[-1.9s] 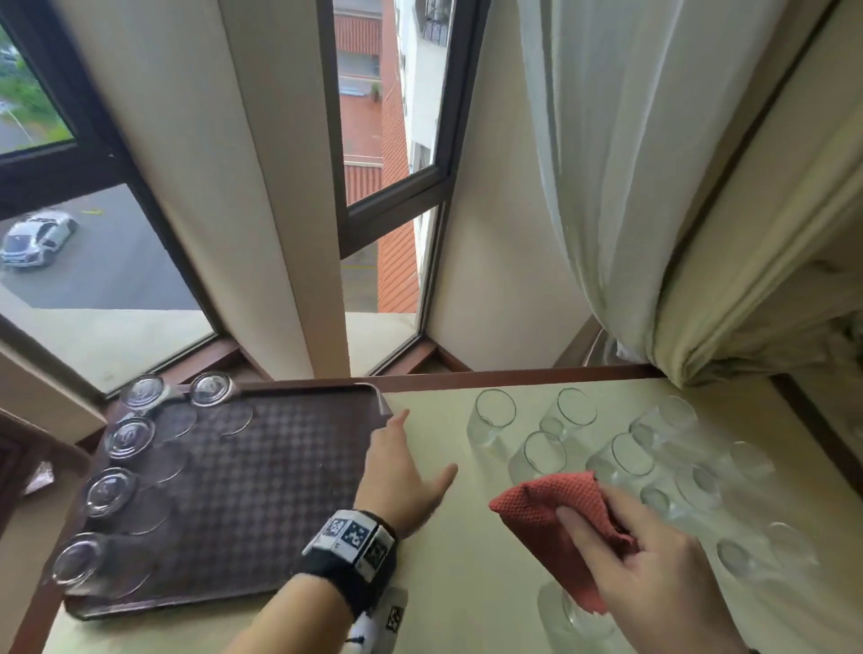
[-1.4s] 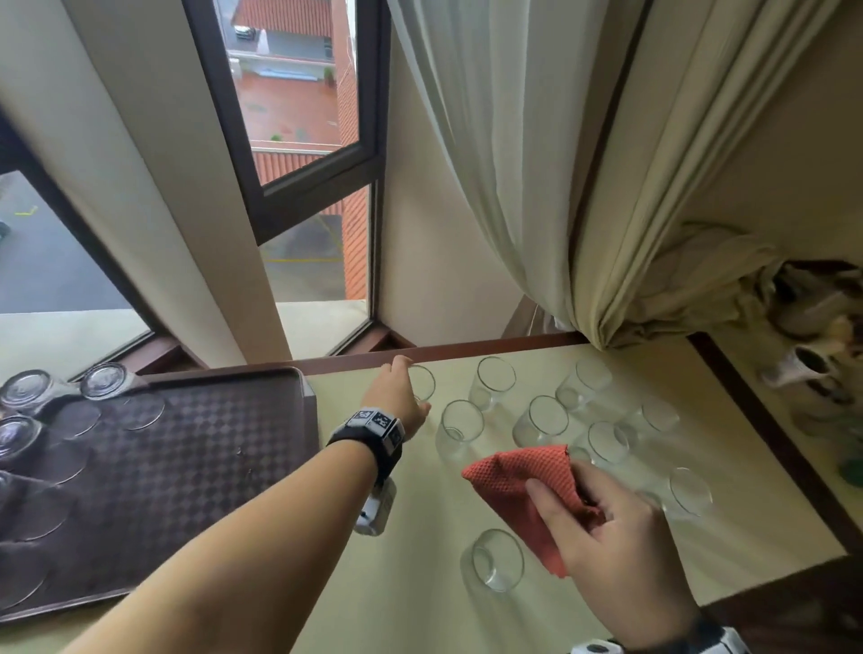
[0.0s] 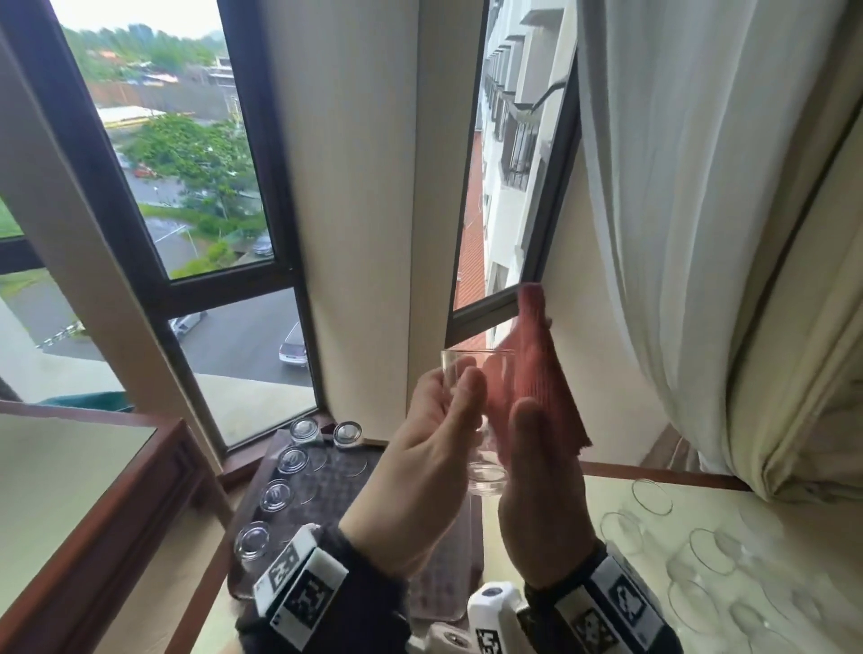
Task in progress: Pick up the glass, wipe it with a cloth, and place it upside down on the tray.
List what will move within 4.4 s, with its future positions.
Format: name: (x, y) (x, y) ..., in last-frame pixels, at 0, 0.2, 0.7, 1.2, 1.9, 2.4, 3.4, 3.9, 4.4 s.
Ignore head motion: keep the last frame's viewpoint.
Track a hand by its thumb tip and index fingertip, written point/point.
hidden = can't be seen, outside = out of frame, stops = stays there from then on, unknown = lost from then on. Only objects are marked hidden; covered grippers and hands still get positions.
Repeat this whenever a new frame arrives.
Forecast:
red cloth: (537, 378) (474, 380) (476, 358) (548, 329) (491, 331) (496, 322) (513, 364) (487, 379) (475, 335)
clear drinking glass: (479, 418) (443, 373) (439, 358) (485, 363) (458, 340) (458, 336) (474, 337) (447, 320) (436, 303)
left hand: (474, 379)/(501, 387) (428, 333)/(473, 349) (420, 309)/(477, 330) (487, 337)/(508, 346) (453, 290)/(490, 312) (452, 291)/(486, 309) (464, 309)/(477, 315) (425, 272)/(447, 287) (429, 257)/(461, 285)
right hand: (521, 414)/(484, 364) (475, 452)/(467, 374) (470, 421)/(465, 342) (513, 352)/(518, 288) (489, 377)/(470, 317) (492, 361)/(470, 301) (500, 393)/(483, 348) (489, 404)/(470, 341) (484, 376)/(458, 317)

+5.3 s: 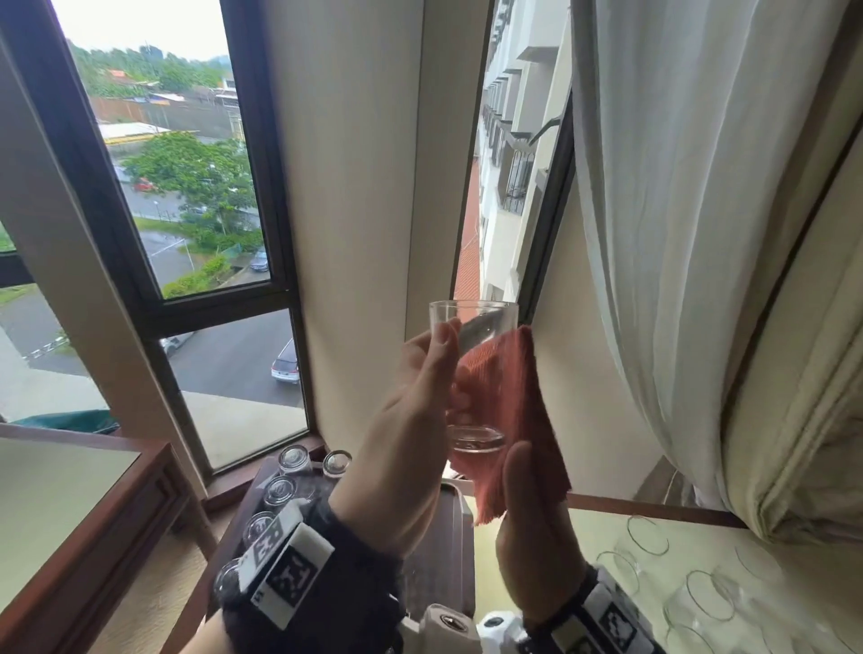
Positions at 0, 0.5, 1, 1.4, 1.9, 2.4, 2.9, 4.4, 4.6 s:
red cloth: (512, 411) (478, 403) (456, 379) (530, 371) (500, 419) (483, 398) (477, 360) (467, 377) (498, 409)
clear drinking glass: (473, 375) (440, 346) (432, 343) (479, 399) (462, 365) (441, 352) (447, 354) (438, 347) (463, 359)
left hand: (446, 332)/(481, 342) (410, 307)/(445, 311) (394, 305)/(454, 324) (509, 387)/(488, 386) (433, 310)/(465, 322) (419, 310)/(450, 325) (423, 309)/(469, 328) (422, 320)/(453, 335) (429, 318)/(468, 323)
right hand: (511, 452)/(467, 431) (484, 458)/(464, 384) (454, 429)/(436, 358) (536, 396)/(496, 360) (517, 443)/(471, 390) (484, 450)/(461, 381) (491, 413)/(464, 344) (463, 437)/(441, 372) (517, 433)/(486, 377)

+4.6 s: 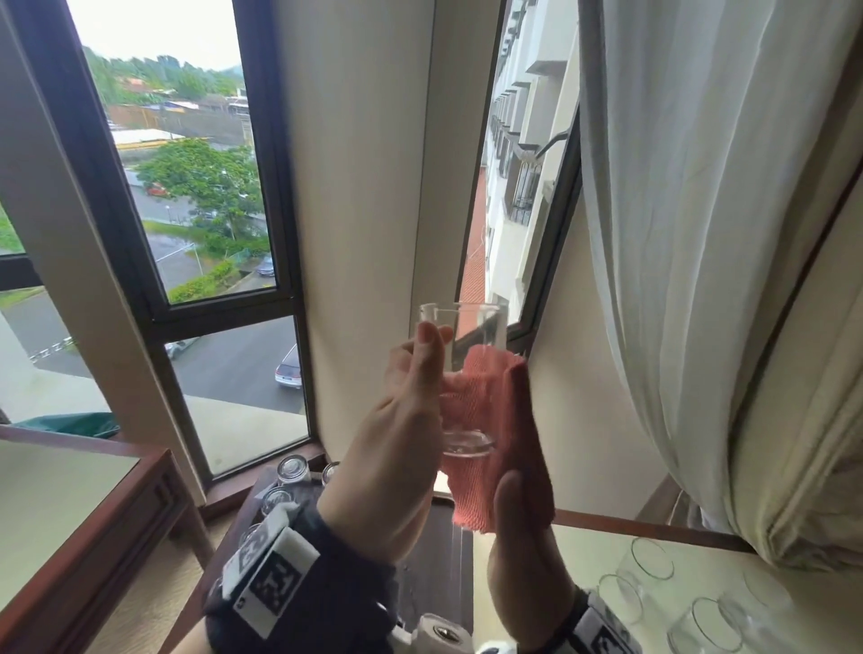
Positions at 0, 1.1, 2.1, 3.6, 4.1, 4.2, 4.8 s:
red cloth: (499, 432) (522, 354) (514, 431) (540, 346) (543, 347) (527, 346) (520, 344)
clear drinking glass: (464, 379) (471, 397) (470, 382) (478, 407) (475, 389) (476, 402) (463, 403)
left hand: (430, 337)/(470, 342) (472, 363)/(520, 365) (436, 338)/(472, 334) (517, 459)/(464, 370) (514, 428)/(457, 356) (510, 447)/(464, 366) (486, 451)/(446, 365)
right hand: (518, 459)/(487, 396) (464, 522)/(426, 444) (514, 459)/(501, 387) (573, 363)/(548, 312) (529, 406)/(532, 341) (551, 378)/(524, 332) (543, 365)/(514, 324)

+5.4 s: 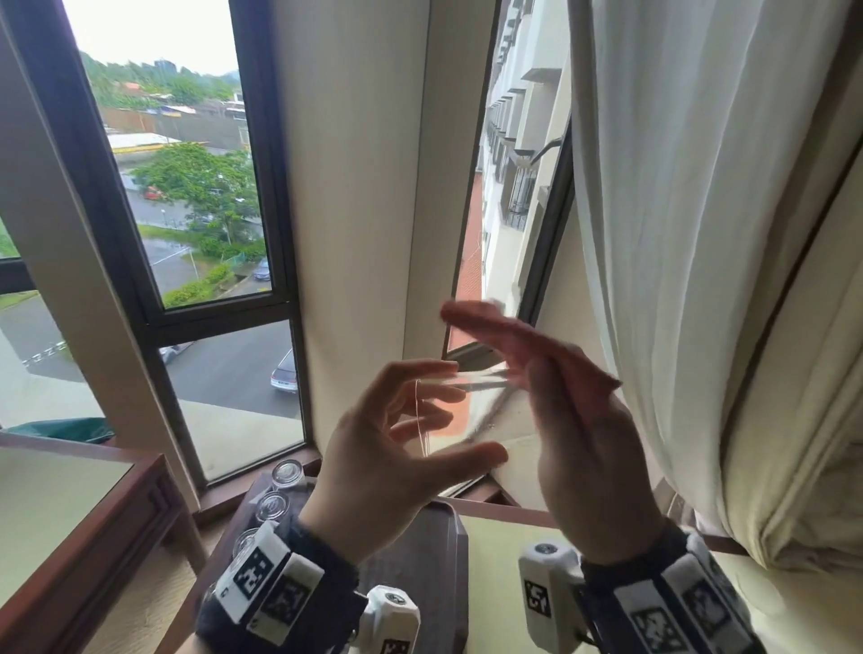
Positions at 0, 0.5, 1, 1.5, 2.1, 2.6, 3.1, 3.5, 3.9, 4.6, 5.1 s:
red cloth: (533, 351) (521, 335) (566, 355) (494, 394) (472, 434) (475, 444) (484, 430) (487, 417) (478, 433) (475, 429) (482, 411)
clear drinking glass: (469, 411) (471, 402) (501, 405) (431, 341) (444, 378) (435, 397) (468, 415) (483, 414) (482, 419) (472, 410) (481, 401)
left hand: (495, 460)/(453, 371) (503, 450)/(457, 364) (530, 446)/(484, 412) (422, 325)/(466, 347) (446, 375)/(474, 402) (439, 382)/(469, 410) (469, 404)/(483, 478) (485, 429)/(494, 450) (480, 443)/(490, 455) (474, 424)/(483, 451) (488, 417)/(491, 440)
right hand: (544, 357)/(500, 325) (535, 376)/(517, 326) (493, 441)/(543, 387) (478, 455)/(475, 386) (428, 468)/(428, 396) (437, 503)/(430, 432) (460, 481)/(473, 456) (461, 509)/(455, 446) (423, 514)/(436, 412) (430, 495)/(423, 430) (450, 490)/(437, 412)

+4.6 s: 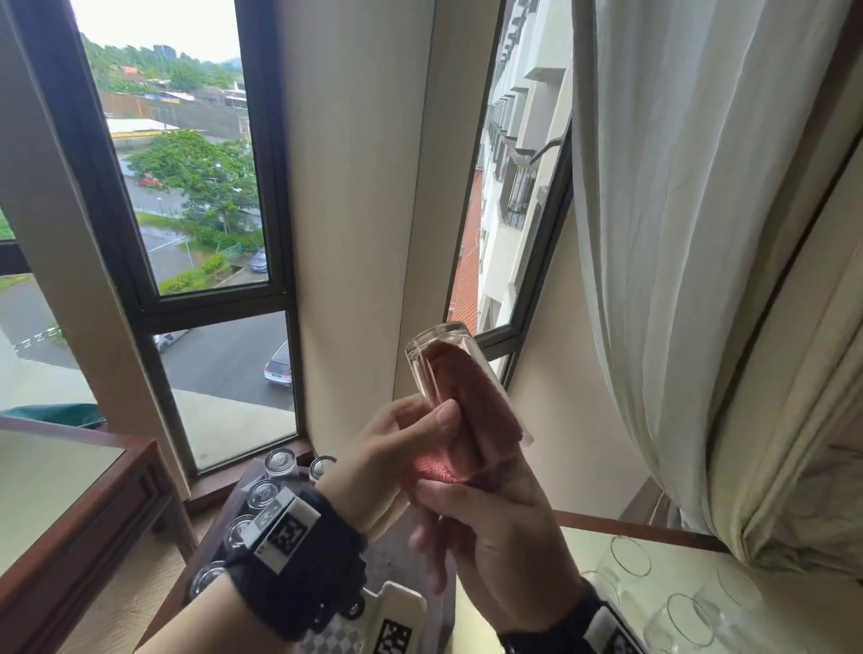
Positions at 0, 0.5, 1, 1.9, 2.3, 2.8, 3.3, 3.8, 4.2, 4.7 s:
red cloth: (468, 415) (475, 399) (507, 410) (500, 420) (488, 425) (484, 427) (508, 431) (494, 426) (463, 444) (442, 436)
clear drinking glass: (465, 398) (475, 389) (476, 385) (495, 400) (487, 411) (481, 409) (497, 401) (488, 417) (464, 427) (448, 423)
left hand: (467, 410)/(475, 439) (481, 404)/(484, 429) (450, 406)/(474, 390) (488, 369)/(494, 387) (467, 395)/(491, 382) (471, 384)/(486, 388) (464, 391)/(486, 393) (491, 386)/(483, 394) (455, 400)/(465, 398) (425, 391)/(454, 379)
right hand: (422, 478)/(417, 415) (442, 476)/(431, 399) (497, 420)/(484, 424) (442, 476)/(458, 437) (425, 497)/(447, 404) (421, 499)/(441, 415) (539, 413)/(505, 415) (444, 487)/(450, 447) (406, 505)/(431, 424) (389, 498)/(411, 415)

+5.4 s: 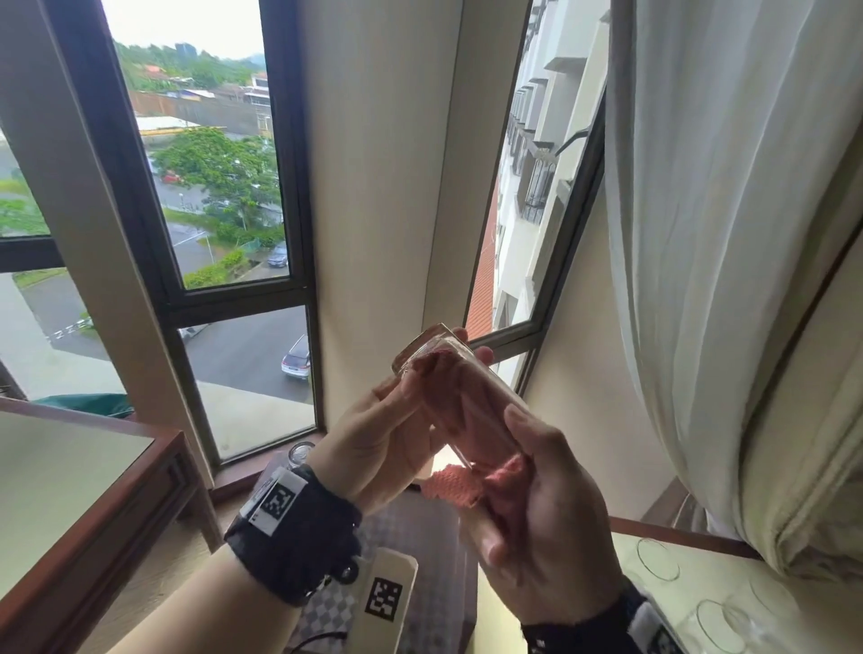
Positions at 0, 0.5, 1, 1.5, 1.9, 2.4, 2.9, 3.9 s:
red cloth: (475, 432) (492, 415) (489, 433) (476, 442) (477, 497) (429, 580) (483, 601) (562, 644)
clear drinking glass: (461, 402) (457, 384) (489, 414) (476, 420) (402, 431) (350, 509) stops
left hand: (436, 366)/(467, 350) (462, 329)/(487, 368) (468, 380)/(496, 376) (452, 389)/(478, 389) (386, 417)/(407, 394) (369, 518)/(350, 487) (358, 521)/(336, 496) (370, 514)/(327, 501)
right hand: (512, 415)/(461, 382) (454, 468)/(458, 430) (436, 495)/(458, 399) (425, 523)/(438, 421) (450, 526)/(449, 505) (437, 590)/(422, 560) (492, 602)/(467, 585) (567, 648)/(549, 624)

